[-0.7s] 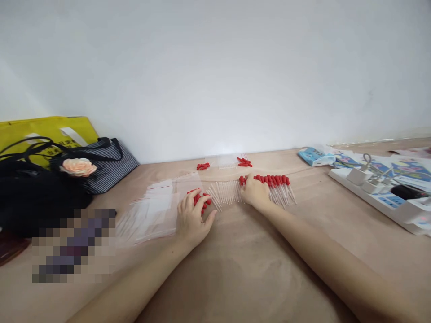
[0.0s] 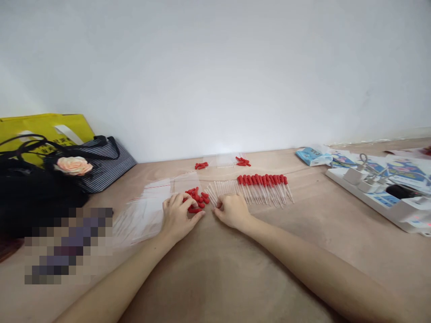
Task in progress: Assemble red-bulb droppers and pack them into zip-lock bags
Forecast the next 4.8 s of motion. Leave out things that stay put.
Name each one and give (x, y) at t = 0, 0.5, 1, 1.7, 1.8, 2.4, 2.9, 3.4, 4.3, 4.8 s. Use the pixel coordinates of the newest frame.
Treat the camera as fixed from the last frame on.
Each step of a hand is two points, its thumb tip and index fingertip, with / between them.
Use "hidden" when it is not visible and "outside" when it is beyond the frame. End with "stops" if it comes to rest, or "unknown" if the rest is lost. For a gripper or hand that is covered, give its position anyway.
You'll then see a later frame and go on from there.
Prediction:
red rubber bulb: hidden (202, 210) (208, 216) (207, 217) (208, 217) (218, 221) (217, 216) (219, 222) (219, 224) (219, 226)
clear glass dropper tube: (213, 201) (215, 203) (225, 215) (222, 218) (226, 217) (231, 215) (228, 216) (229, 221) stops
left hand: (202, 211)/(196, 208) (206, 212)/(206, 212) (209, 217)/(213, 219) (212, 218)/(211, 220) (209, 219)/(212, 218) (219, 222)/(221, 221) (220, 218)/(221, 220) (222, 223)/(223, 226) (223, 227)/(225, 223) (225, 227)/(226, 225)
right hand: (215, 208)/(218, 210) (220, 211)/(223, 214) (240, 224)/(242, 229) (230, 219)/(235, 220) (234, 216)/(238, 218) (240, 215)/(235, 215) (237, 220)/(234, 220) (238, 221)/(235, 223) (235, 224)/(234, 222) (234, 225)/(235, 226)

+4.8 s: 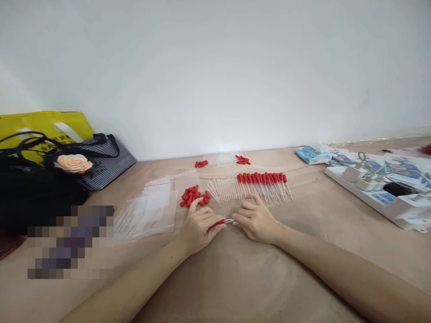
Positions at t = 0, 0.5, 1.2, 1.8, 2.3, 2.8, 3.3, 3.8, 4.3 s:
red rubber bulb: (220, 223) (216, 224) (234, 183) (242, 174) hidden hidden hidden hidden hidden
clear glass dropper tube: (230, 221) (228, 221) (240, 191) (244, 183) hidden hidden hidden hidden hidden
red rubber bulb: hidden hidden hidden hidden hidden (201, 204) (199, 201) (218, 224) (217, 212)
clear glass dropper tube: hidden hidden hidden hidden (213, 196) (223, 211) (219, 210) (233, 203) (229, 209)
left hand: (225, 223)/(226, 221) (224, 226)/(226, 220) (213, 214)/(214, 198) (203, 205)/(201, 199) (204, 204)/(201, 203) (208, 204)/(203, 202) (204, 199)/(201, 201) (219, 227)/(223, 214) (218, 214)/(221, 214)
right hand: (234, 222)/(234, 223) (233, 223)/(232, 222) (246, 196)/(241, 188) (242, 182)/(244, 179) (217, 201)/(221, 203) (231, 218)/(234, 219) (225, 213)/(229, 214) (242, 207)/(233, 201) (238, 214)/(229, 211)

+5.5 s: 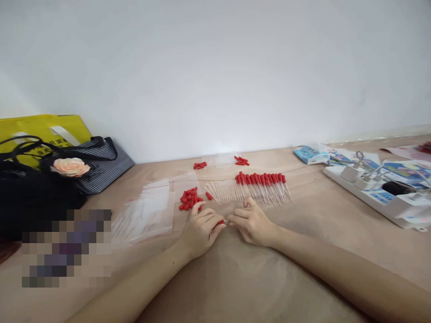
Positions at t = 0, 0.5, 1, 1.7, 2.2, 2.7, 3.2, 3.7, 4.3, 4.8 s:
red rubber bulb: (220, 222) (217, 218) (247, 172) (245, 175) hidden hidden hidden hidden hidden hidden
clear glass dropper tube: (228, 222) (229, 217) (253, 182) hidden hidden hidden hidden hidden hidden hidden
red rubber bulb: (209, 196) (209, 196) (209, 196) (209, 196) (207, 201) (206, 203) (210, 207) (214, 220) (216, 213) (218, 210)
clear glass dropper tube: hidden hidden hidden hidden hidden (233, 194) (234, 196) (234, 211) (231, 211) (228, 208)
left hand: (224, 222)/(225, 225) (220, 220)/(221, 220) (215, 217)/(216, 209) (213, 210)/(213, 201) (211, 207)/(210, 204) (205, 206)/(209, 203) (211, 209)/(214, 209) (211, 223)/(213, 221) (216, 215)/(219, 215) (217, 213)/(222, 212)
right hand: (233, 221)/(228, 223) (235, 218)/(232, 217) (252, 183)/(251, 178) (242, 187)/(241, 186) (236, 199)/(241, 204) (235, 197)/(240, 200) (239, 201)/(244, 206) (246, 211)/(248, 212) (238, 210)/(240, 211) (234, 213)/(231, 213)

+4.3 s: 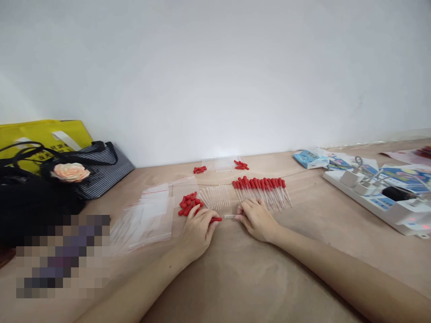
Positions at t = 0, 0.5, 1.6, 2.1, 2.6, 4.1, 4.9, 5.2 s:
red rubber bulb: (216, 219) (217, 217) (220, 228) (221, 229) (217, 226) hidden hidden hidden
clear glass dropper tube: (231, 216) (228, 214) (229, 226) (227, 227) (227, 225) hidden hidden hidden
red rubber bulb: hidden hidden hidden hidden hidden (196, 211) (217, 221) (216, 219)
clear glass dropper tube: hidden hidden hidden hidden hidden (226, 196) (227, 218) (226, 218)
left hand: (216, 221)/(219, 221) (217, 220)/(222, 218) (223, 229)/(223, 232) (224, 230)/(225, 231) (220, 227)/(223, 223) (203, 213)/(197, 210) (217, 223)/(221, 222) (219, 220)/(222, 222)
right hand: (238, 215)/(240, 217) (234, 219)/(231, 219) (237, 225)/(233, 228) (232, 227)/(229, 228) (234, 227)/(234, 227) (226, 188)/(229, 191) (237, 223)/(231, 223) (235, 225)/(228, 224)

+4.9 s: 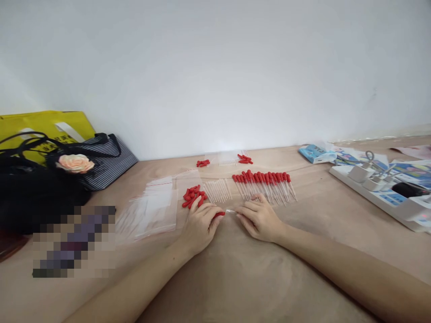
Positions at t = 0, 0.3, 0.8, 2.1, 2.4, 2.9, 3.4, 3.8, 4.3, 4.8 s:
red rubber bulb: (220, 214) (220, 212) (223, 219) (236, 179) (237, 178) hidden hidden hidden hidden hidden
clear glass dropper tube: (231, 211) (230, 211) (233, 219) (243, 188) (241, 185) hidden hidden hidden hidden hidden
red rubber bulb: hidden hidden hidden hidden hidden (195, 203) (193, 204) (223, 221) (225, 217) (223, 213)
clear glass dropper tube: hidden hidden hidden hidden hidden hidden (225, 188) (238, 195) (236, 211) (236, 211)
left hand: (221, 216)/(224, 215) (222, 213)/(225, 214) (226, 220)/(227, 224) (216, 215)/(216, 200) (215, 214)/(215, 211) (203, 205)/(197, 202) (199, 201)/(196, 202) (221, 222)/(221, 224) (223, 218)/(229, 216) (221, 216)/(227, 214)
right hand: (241, 216)/(234, 216) (239, 217)/(232, 216) (240, 219)/(236, 223) (244, 191)/(239, 184) (243, 185)/(242, 181) (229, 185)/(234, 185) (226, 187)/(228, 186) (243, 198)/(241, 200) (244, 214)/(238, 212) (244, 215)/(238, 212)

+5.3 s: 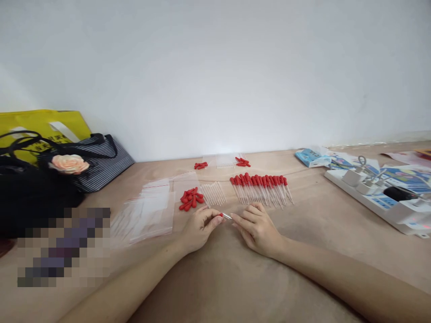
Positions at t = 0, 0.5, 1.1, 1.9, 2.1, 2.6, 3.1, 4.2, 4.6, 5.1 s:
red rubber bulb: (220, 215) (221, 226) (224, 230) (222, 224) (230, 198) (240, 178) hidden hidden hidden hidden
clear glass dropper tube: (228, 216) (229, 225) (230, 230) (230, 224) (240, 204) (243, 186) hidden hidden hidden hidden
red rubber bulb: hidden hidden hidden hidden hidden hidden (195, 201) (192, 198) (220, 219) (214, 212)
clear glass dropper tube: hidden hidden hidden hidden hidden hidden hidden (233, 193) (238, 212) (237, 212)
left hand: (221, 216)/(224, 224) (222, 227)/(224, 229) (226, 230)/(227, 234) (223, 224)/(225, 224) (219, 220)/(218, 199) (211, 215)/(202, 198) (200, 200)/(201, 194) (199, 194)/(200, 195) (222, 221)/(223, 222) (215, 214)/(218, 212)
right hand: (236, 225)/(230, 219) (242, 226)/(231, 226) (235, 229)/(234, 236) (235, 226)/(232, 223) (243, 207)/(241, 206) (243, 184)/(244, 182) (231, 190)/(231, 191) (234, 194)/(234, 194) (250, 215)/(243, 215) (249, 215)/(243, 216)

